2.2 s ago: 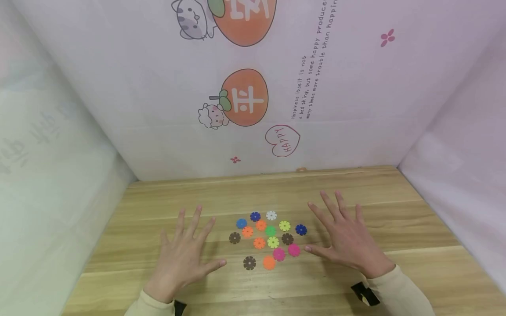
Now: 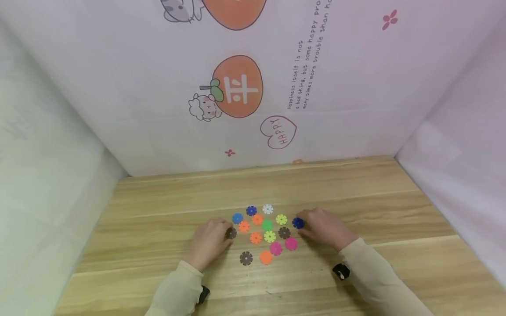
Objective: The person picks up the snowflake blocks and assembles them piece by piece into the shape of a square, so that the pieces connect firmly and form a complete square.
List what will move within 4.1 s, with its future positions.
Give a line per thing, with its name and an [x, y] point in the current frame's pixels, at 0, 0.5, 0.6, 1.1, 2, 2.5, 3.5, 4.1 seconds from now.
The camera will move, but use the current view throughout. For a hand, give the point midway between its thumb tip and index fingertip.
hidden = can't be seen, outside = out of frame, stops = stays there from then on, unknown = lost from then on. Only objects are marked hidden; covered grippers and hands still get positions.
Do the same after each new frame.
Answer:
brown snowflake block: [231, 233] [231, 233] [231, 234] [230, 235] [242, 233] [246, 235] [250, 239] [251, 239]
dark blue snowflake block: [298, 223] [299, 222] [299, 222] [299, 221] [286, 225] [276, 229] [266, 237] [263, 239]
left hand: [237, 236] [237, 237] [236, 237] [235, 238] [246, 233] [252, 236] [255, 238] [255, 239]
right hand: [304, 227] [304, 224] [304, 223] [304, 223] [291, 228] [282, 234] [272, 240] [267, 242]

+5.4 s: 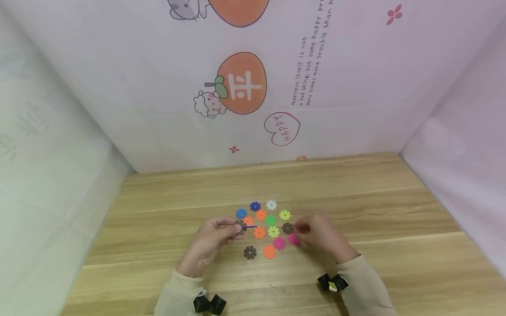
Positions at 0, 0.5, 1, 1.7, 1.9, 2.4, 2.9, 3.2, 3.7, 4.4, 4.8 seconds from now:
brown snowflake block: [240, 227] [242, 227] [242, 227] [242, 227] [243, 228] [248, 229] stops
dark blue snowflake block: [251, 227] [252, 227] [252, 227] [253, 227] [253, 227] [258, 229] [259, 230] [260, 231] [262, 232] [264, 231] [260, 229]
pink snowflake block: [295, 239] [294, 238] [294, 238] [294, 238] [292, 231] [280, 225] [276, 229] [274, 231] [273, 231] stops
left hand: [245, 227] [246, 228] [247, 227] [248, 227] [247, 227] [252, 229] [253, 230] [254, 230] [256, 232] [257, 232] [254, 229]
right hand: [298, 234] [298, 241] [298, 241] [298, 241] [297, 235] [284, 228] [280, 230] [279, 231] [277, 232] [274, 233] [277, 228]

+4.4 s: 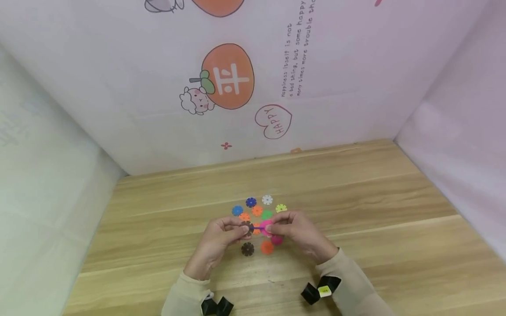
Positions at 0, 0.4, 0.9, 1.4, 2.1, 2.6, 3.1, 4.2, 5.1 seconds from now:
dark blue snowflake block: [259, 228] [255, 226] [250, 223] stops
pink snowflake block: [266, 228] [264, 226] [260, 221] stops
left hand: [252, 230] [249, 227] [244, 224] stops
right hand: [269, 229] [272, 224] [291, 214] [288, 220] [289, 222] [289, 222] [291, 226] [284, 219] [280, 223]

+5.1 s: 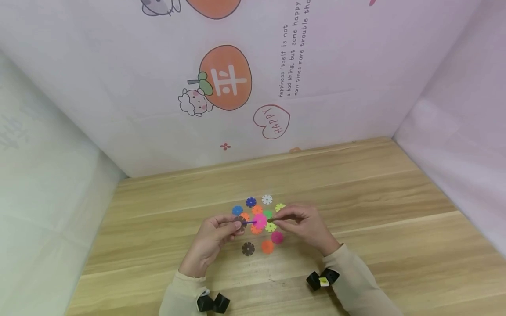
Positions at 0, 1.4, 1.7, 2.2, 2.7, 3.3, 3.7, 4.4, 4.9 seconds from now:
brown snowflake block: [240, 224] [242, 227] [242, 227] [242, 244] [242, 268] [243, 259] [241, 254] stops
dark blue snowflake block: [251, 222] [253, 226] [252, 224] [251, 238] [247, 258] [247, 247] [243, 244] stops
pink snowflake block: [260, 221] [261, 225] [261, 223] [259, 234] [254, 249] [251, 236] [246, 233] stops
brown snowflake block: [274, 219] [274, 223] [272, 222] [270, 230] [261, 239] [253, 225] [249, 221] stops
left hand: [245, 223] [247, 225] [247, 226] [252, 230] [262, 243] [255, 233] [250, 229] stops
right hand: [280, 222] [277, 227] [276, 226] [274, 234] [265, 242] [278, 215] [285, 206] [286, 208] [286, 211]

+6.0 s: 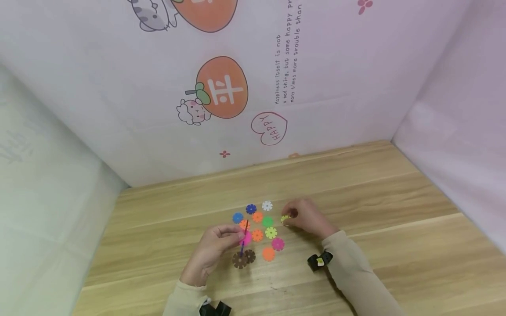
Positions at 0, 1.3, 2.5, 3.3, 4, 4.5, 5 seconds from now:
brown snowflake block: [240, 260] [246, 266] [248, 270] [251, 272] [252, 276] [249, 275] [241, 270]
dark blue snowflake block: [243, 248] [250, 254] [252, 258] [254, 261] [254, 265] [249, 263] [241, 258]
pink snowflake block: [246, 238] [253, 243] [257, 248] [258, 250] [254, 255] [249, 252] [240, 246]
brown snowflake block: [247, 226] [254, 231] [259, 236] [261, 239] [255, 243] [249, 240] [239, 235]
yellow snowflake block: [285, 219] [270, 215] [264, 224] [263, 227] [255, 231] [248, 229] [235, 224]
left hand: [249, 235] [257, 239] [261, 243] [263, 246] [260, 236] [253, 231] [243, 227]
right hand: [288, 221] [274, 214] [267, 222] [265, 227] [259, 230] [263, 215] [275, 204]

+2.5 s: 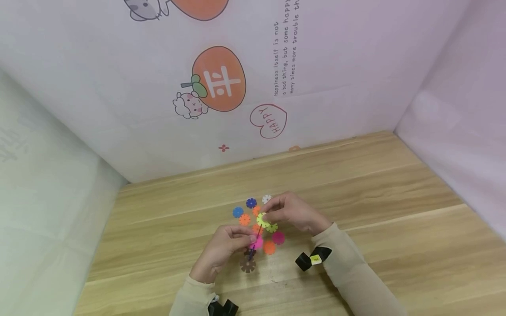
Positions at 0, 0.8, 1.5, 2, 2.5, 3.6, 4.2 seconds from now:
brown snowflake block: [248, 265] [251, 268] [253, 272] [250, 271] [242, 266] [229, 271] [228, 275]
dark blue snowflake block: [252, 254] [254, 256] [254, 261] [250, 258] [242, 253] [229, 257] [227, 262]
pink snowflake block: [257, 243] [258, 246] [254, 250] [249, 247] [240, 242] [227, 245] [226, 249]
brown snowflake block: [259, 232] [261, 235] [255, 239] [249, 236] [239, 231] [226, 234] [225, 238]
yellow snowflake block: [263, 219] [263, 223] [255, 227] [248, 225] [237, 220] [225, 223] [223, 227]
left hand: [262, 238] [264, 241] [260, 231] [253, 227] [243, 222] [230, 226] [230, 229]
right hand: [267, 217] [265, 222] [259, 225] [263, 210] [275, 198] [270, 200] [275, 204]

